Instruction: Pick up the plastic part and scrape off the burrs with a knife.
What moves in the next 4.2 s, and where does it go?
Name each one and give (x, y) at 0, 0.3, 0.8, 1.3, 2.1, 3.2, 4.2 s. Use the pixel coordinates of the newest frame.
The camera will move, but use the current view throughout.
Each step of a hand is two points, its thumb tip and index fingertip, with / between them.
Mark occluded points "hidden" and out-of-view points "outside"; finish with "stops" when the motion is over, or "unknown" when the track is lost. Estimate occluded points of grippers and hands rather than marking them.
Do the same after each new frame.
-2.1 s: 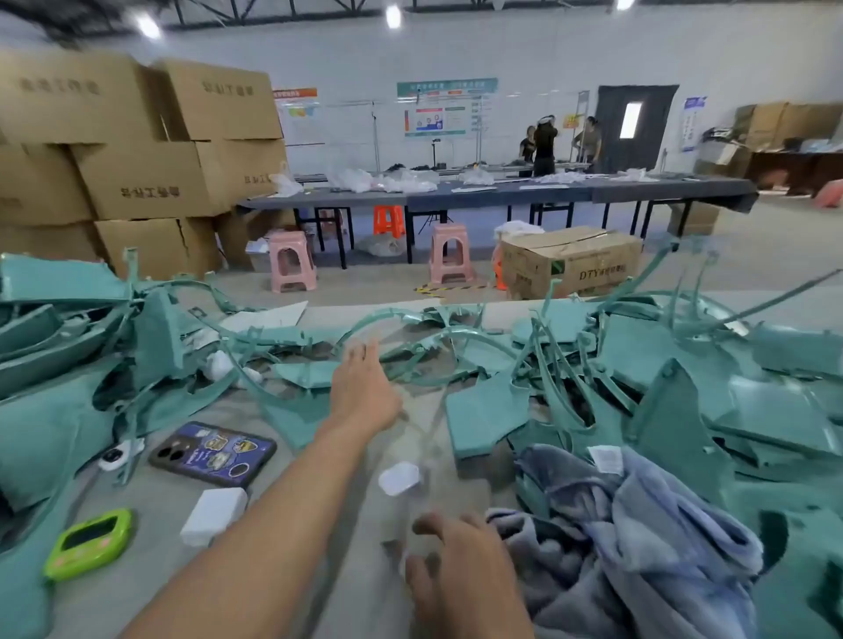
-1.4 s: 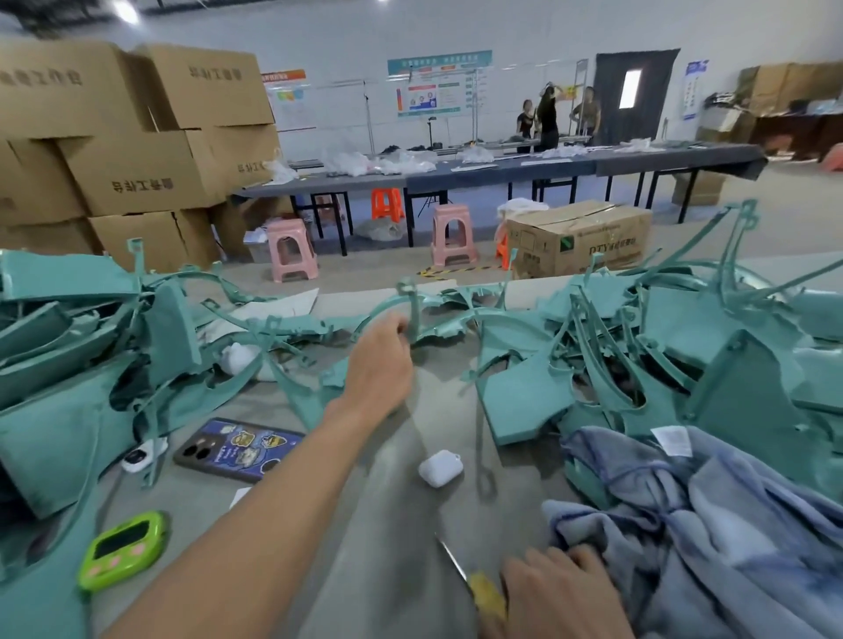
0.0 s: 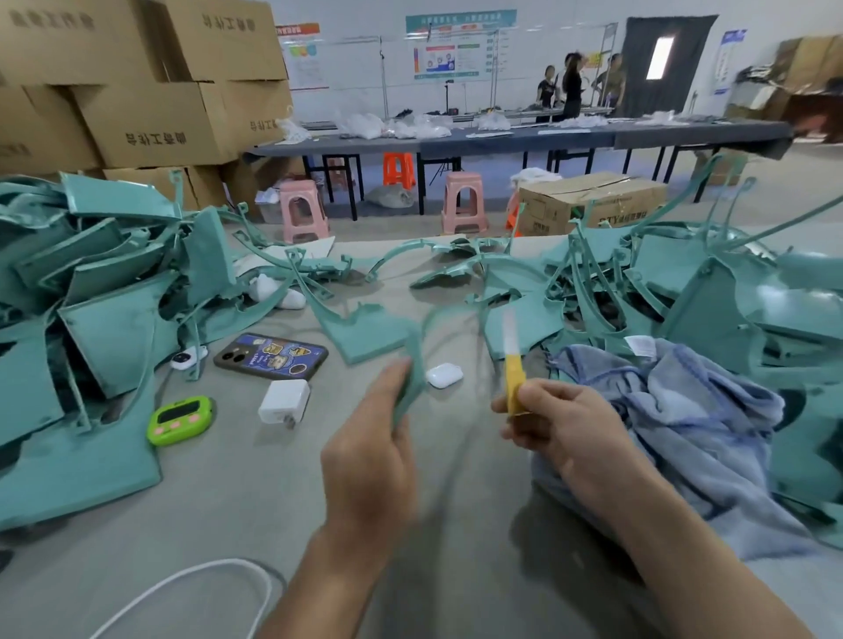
teal plastic part with long curved arm: (414, 366) (323, 354) (289, 353) (406, 385) (428, 404) (405, 405) (414, 310)
yellow-handled knife: (514, 369) (506, 385) (395, 387) (515, 384) (465, 426) (493, 392) (579, 348)
left hand: (394, 411)/(401, 359) (307, 376)/(325, 382) (274, 376)/(288, 375) (395, 405)/(400, 369) (396, 433)/(425, 385) (375, 422)/(408, 390) (427, 348)/(418, 321)
right hand: (517, 391)/(503, 402) (525, 404)/(511, 411) (415, 415)/(417, 416) (526, 412)/(519, 423) (475, 452)/(473, 466) (494, 412)/(513, 438) (563, 369)/(542, 389)

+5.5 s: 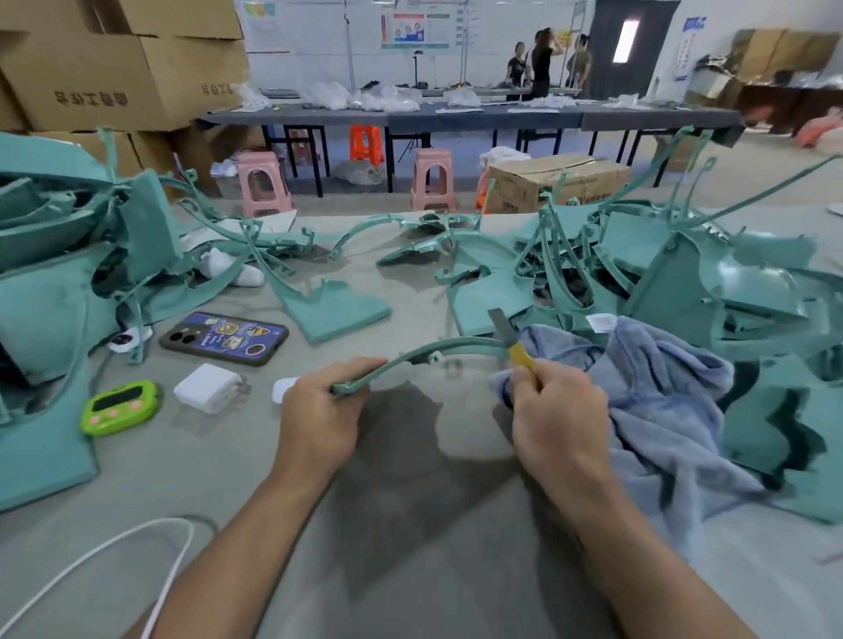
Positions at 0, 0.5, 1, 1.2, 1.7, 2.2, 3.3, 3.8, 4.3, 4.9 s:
teal plastic part with long curved arm: (389, 366) (401, 369) (424, 337) (412, 347) (364, 366) (353, 351) (381, 406) (372, 402) stops
yellow-handled knife: (516, 350) (520, 354) (503, 351) (480, 358) (486, 360) (507, 349) (488, 356) (465, 374) (456, 386) (473, 395)
left hand: (362, 384)/(390, 363) (372, 389)/(396, 359) (393, 353)/(423, 327) (386, 359)/(411, 334) (342, 383)/(363, 349) (333, 382)/(340, 340) (363, 392)/(370, 392) (356, 387)/(363, 389) stops
right hand: (522, 366)/(524, 406) (525, 367)/(527, 408) (504, 364)/(503, 404) (485, 370)/(492, 410) (490, 372)/(491, 409) (505, 365)/(505, 401) (494, 365)/(496, 392) (478, 380)/(484, 408) (463, 399)/(480, 423) (481, 402)/(467, 414)

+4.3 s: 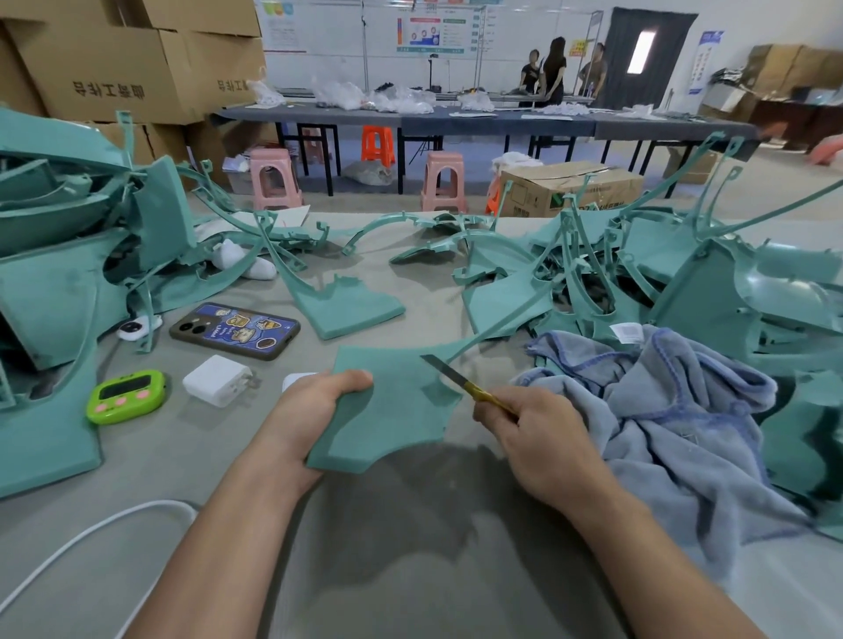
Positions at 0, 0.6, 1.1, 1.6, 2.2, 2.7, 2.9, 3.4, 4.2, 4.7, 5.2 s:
teal plastic part with long curved arm: (389, 399) (385, 403) (377, 391) (374, 386) (380, 391) (377, 371) (388, 373) (389, 375) (443, 397) (402, 369) (396, 371)
yellow-handled knife: (473, 389) (491, 399) (475, 397) (472, 398) (483, 382) (476, 382) (435, 417) (474, 377) (492, 364) (504, 359) (484, 375)
left hand: (372, 385)/(375, 389) (369, 387)/(378, 392) (361, 380)/(372, 382) (358, 377)/(358, 375) (361, 380)/(369, 379) (347, 363)/(344, 365) (360, 365)/(359, 371) (365, 370)/(362, 376) (409, 370)/(408, 346) (364, 377)/(358, 340) (353, 374)/(349, 341)
right hand: (480, 402)/(497, 428) (499, 407)/(484, 419) (484, 411)/(474, 423) (484, 408)/(485, 427) (489, 401)/(488, 425) (480, 399)/(482, 430) (443, 428)/(455, 455) (472, 393)/(477, 419) (479, 382)/(472, 406) (505, 374)/(494, 414) (487, 393)/(487, 433)

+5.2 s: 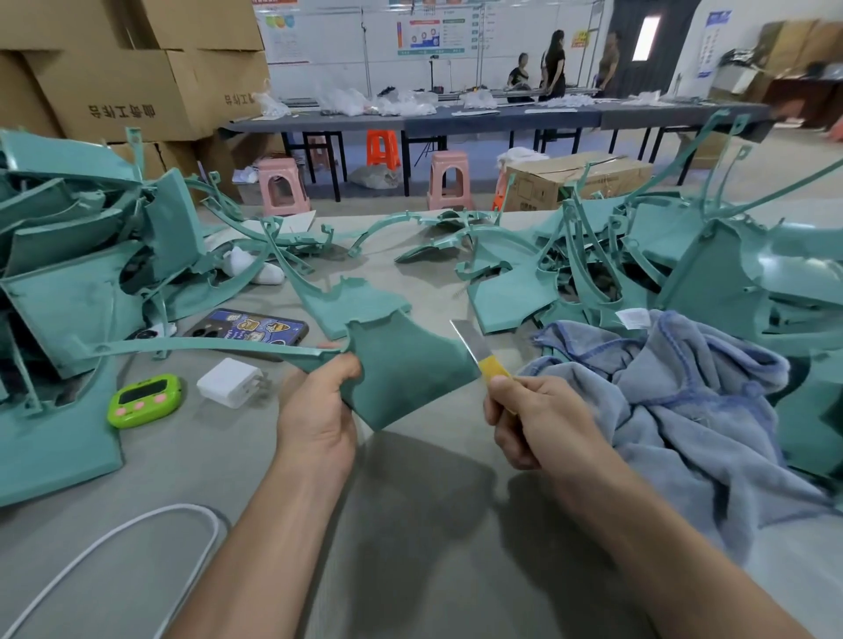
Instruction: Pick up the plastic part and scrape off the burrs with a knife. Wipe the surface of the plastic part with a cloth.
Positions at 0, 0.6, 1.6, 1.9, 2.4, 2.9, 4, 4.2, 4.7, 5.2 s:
teal plastic part with long curved arm: (402, 365) (396, 359) (424, 353) (430, 367) (432, 414) (407, 363) (583, 215) (582, 261) (425, 352) (472, 355)
yellow-handled knife: (489, 365) (495, 367) (540, 333) (518, 341) (498, 371) (511, 369) (524, 414) (528, 427) stops
blue-grey cloth: (685, 415) (685, 415) (685, 415) (685, 415) (685, 415) (685, 415) (655, 439) (656, 440) (656, 444) (629, 418)
left hand: (360, 370)/(355, 337) (352, 370)/(337, 357) (383, 364)/(385, 351) (388, 369)/(392, 357) (414, 381)/(417, 346) (384, 387)/(393, 348) (548, 153)/(555, 165) (566, 220)/(575, 221) (401, 347)/(410, 332) (449, 332)/(443, 385)
right hand: (493, 383)/(493, 422) (495, 386)/(494, 424) (537, 352)/(537, 378) (510, 359)/(501, 389) (489, 393)/(481, 421) (494, 368)/(497, 399) (538, 376)/(527, 362) (556, 395)/(549, 392) (513, 352)/(503, 341) (511, 315)/(511, 327)

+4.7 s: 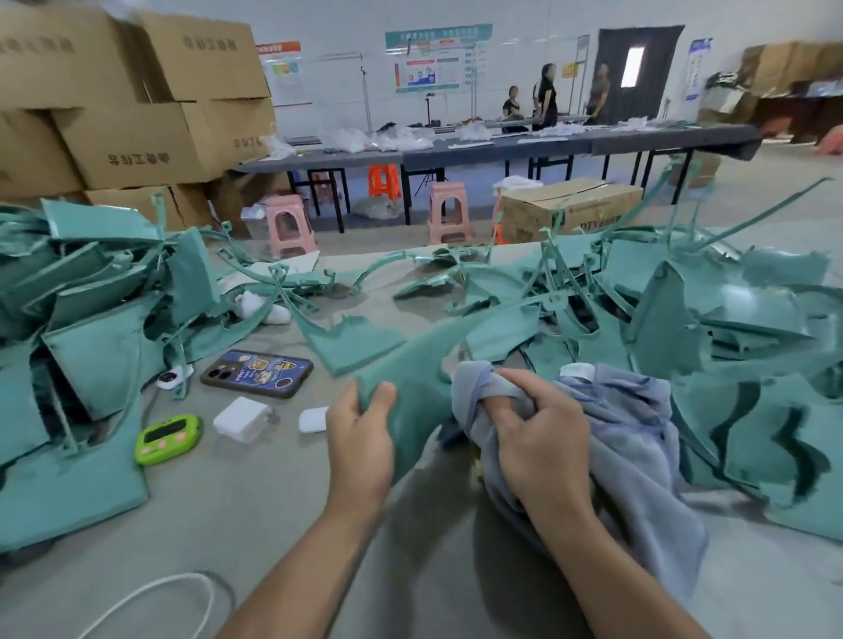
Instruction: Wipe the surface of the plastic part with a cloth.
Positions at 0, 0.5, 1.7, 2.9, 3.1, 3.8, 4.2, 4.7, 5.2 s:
teal plastic part with long curved arm: (415, 389) (455, 392) (441, 365) (408, 383) (449, 428) (425, 440) (418, 441) (421, 417) (405, 423)
blue-grey cloth: (606, 468) (589, 445) (582, 461) (564, 452) (553, 465) (586, 467) (584, 462) (562, 463) (573, 471)
left hand: (393, 385)/(401, 371) (434, 372)/(430, 419) (411, 372)/(432, 402) (409, 389)/(416, 364) (434, 449)/(472, 401) (402, 406)/(417, 405) (392, 400)/(404, 391) (364, 393)/(373, 383) (355, 396)/(363, 384)
right hand: (491, 387)/(481, 378) (491, 352)/(490, 364) (449, 380)/(460, 396) (587, 344)/(578, 325) (509, 350)/(509, 356) (470, 407)/(454, 403) (451, 394)/(441, 394) (561, 363)/(554, 374) (482, 396)/(472, 357)

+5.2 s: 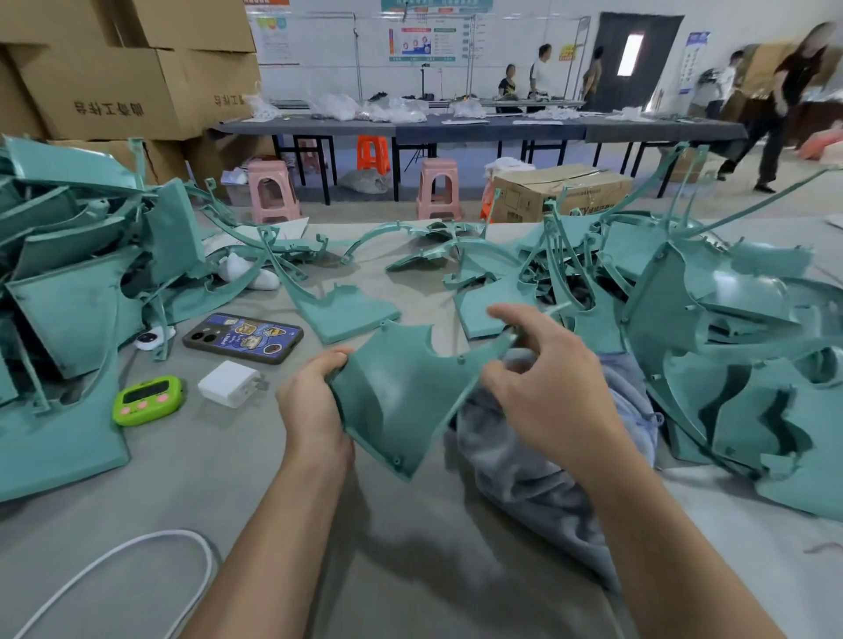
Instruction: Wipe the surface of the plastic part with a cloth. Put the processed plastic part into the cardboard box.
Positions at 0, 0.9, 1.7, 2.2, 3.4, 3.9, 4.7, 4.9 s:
teal plastic part with long curved arm: (402, 391) (397, 336) (466, 402) outside hidden hidden hidden hidden
left hand: (352, 362)/(360, 351) (380, 354)/(384, 327) (441, 399)/(450, 357) outside unknown
right hand: (486, 366)/(478, 326) (483, 343)/(474, 330) (498, 445)/(471, 405) outside unknown

